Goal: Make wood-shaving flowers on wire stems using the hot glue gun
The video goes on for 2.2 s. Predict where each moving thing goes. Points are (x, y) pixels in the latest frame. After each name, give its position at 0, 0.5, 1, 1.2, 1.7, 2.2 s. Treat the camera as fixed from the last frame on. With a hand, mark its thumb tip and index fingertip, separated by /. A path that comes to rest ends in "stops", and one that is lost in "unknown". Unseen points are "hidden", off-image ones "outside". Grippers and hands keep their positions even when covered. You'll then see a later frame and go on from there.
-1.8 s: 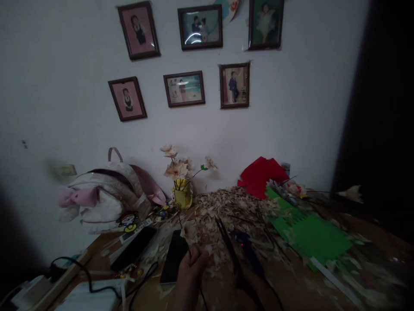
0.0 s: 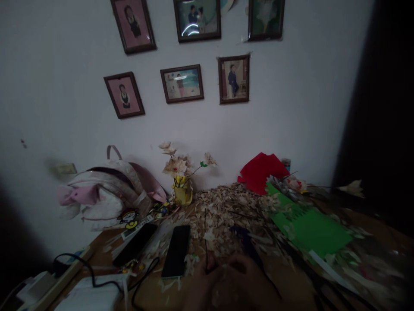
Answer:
wood-shaving flower on wire stem: (208, 236) (207, 236) (206, 237) (205, 237) (211, 244) (217, 262)
right hand: (227, 268)/(225, 270) (232, 266)/(228, 265) (232, 264)/(230, 266) (232, 262)/(228, 261) (233, 262)/(228, 262) (234, 263)/(231, 264)

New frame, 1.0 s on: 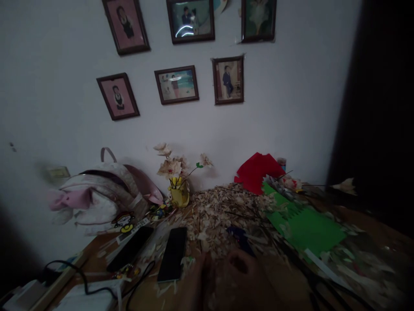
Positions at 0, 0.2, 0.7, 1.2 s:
wood-shaving flower on wire stem: (202, 238) (201, 239) (207, 245) (213, 264)

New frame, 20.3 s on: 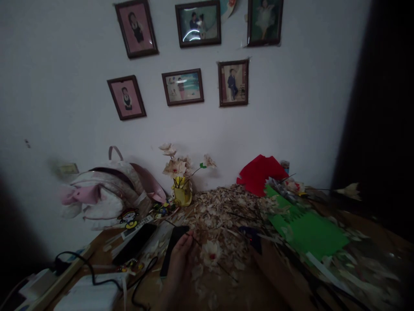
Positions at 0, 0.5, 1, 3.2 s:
wood-shaving flower on wire stem: (211, 253) (213, 261) (214, 265) (223, 253)

